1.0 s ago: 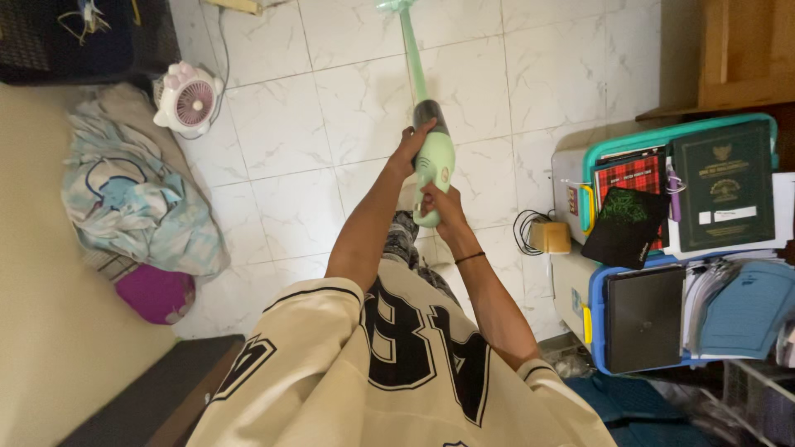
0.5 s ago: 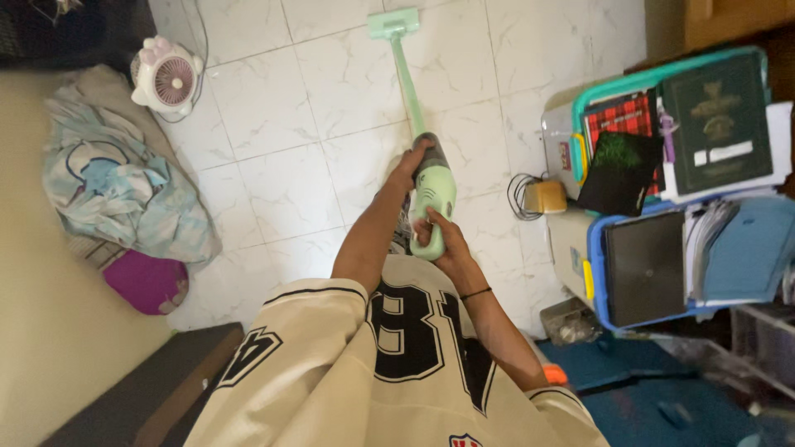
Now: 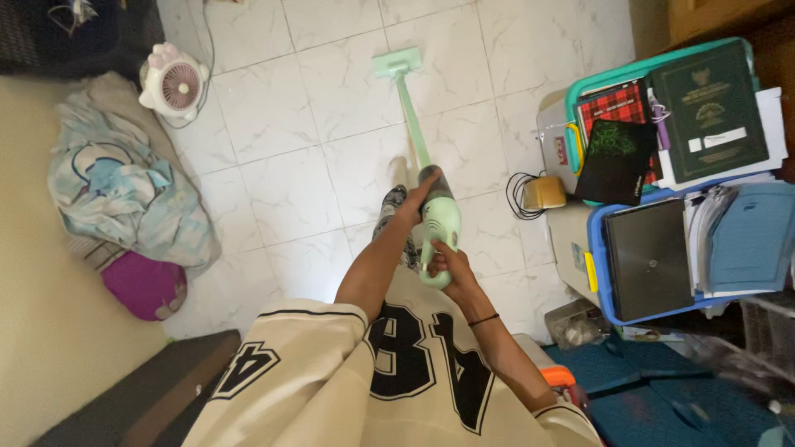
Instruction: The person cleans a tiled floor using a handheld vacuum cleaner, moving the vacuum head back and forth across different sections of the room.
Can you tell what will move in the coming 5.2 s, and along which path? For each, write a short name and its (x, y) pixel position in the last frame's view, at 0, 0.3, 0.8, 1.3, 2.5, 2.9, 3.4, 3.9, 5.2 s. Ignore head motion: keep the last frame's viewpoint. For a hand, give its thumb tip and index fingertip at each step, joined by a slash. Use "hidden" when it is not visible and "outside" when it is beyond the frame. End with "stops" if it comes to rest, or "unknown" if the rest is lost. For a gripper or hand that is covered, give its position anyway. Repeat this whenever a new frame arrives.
mint green stick vacuum cleaner: (435, 191) (426, 164) (403, 57) outside (466, 170) (455, 152) (412, 61) (387, 24) (424, 125)
left hand: (437, 173)/(439, 188) (432, 149)/(434, 164) (411, 49)/(408, 74) outside/(397, 14) (471, 156)/(466, 174) (460, 137)/(459, 154) (420, 51)/(399, 72) (395, 18)/(378, 43) (428, 115)/(409, 128)
right hand: (435, 243)/(439, 248) (421, 213)/(428, 221) (399, 98)/(403, 108) (384, 22)/(391, 32) (499, 208)/(484, 223) (484, 188)/(471, 203) (437, 91)/(424, 105) (408, 51)/(396, 67) (434, 175)/(443, 178)

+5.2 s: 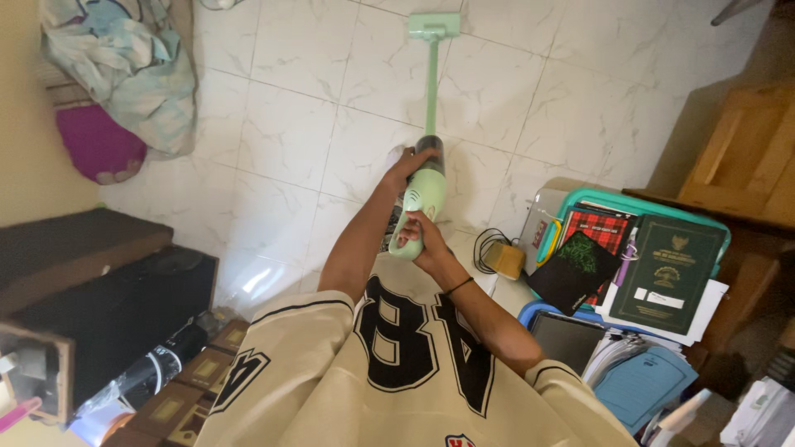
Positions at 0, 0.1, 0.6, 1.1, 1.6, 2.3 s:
mint green stick vacuum cleaner: (429, 161) (427, 150) (416, 63) (404, 1) (410, 8) (430, 99)
left hand: (438, 153)/(417, 150) (436, 142)/(415, 139) (427, 55)/(406, 64) (394, 29)/(378, 35) (415, 76)/(390, 71) (446, 161)/(447, 171)
right hand: (410, 214)/(416, 220) (408, 202)/(418, 214) (399, 105)/(402, 120) (412, 45)/(391, 63) (417, 64)/(403, 78) (439, 66)/(438, 87)

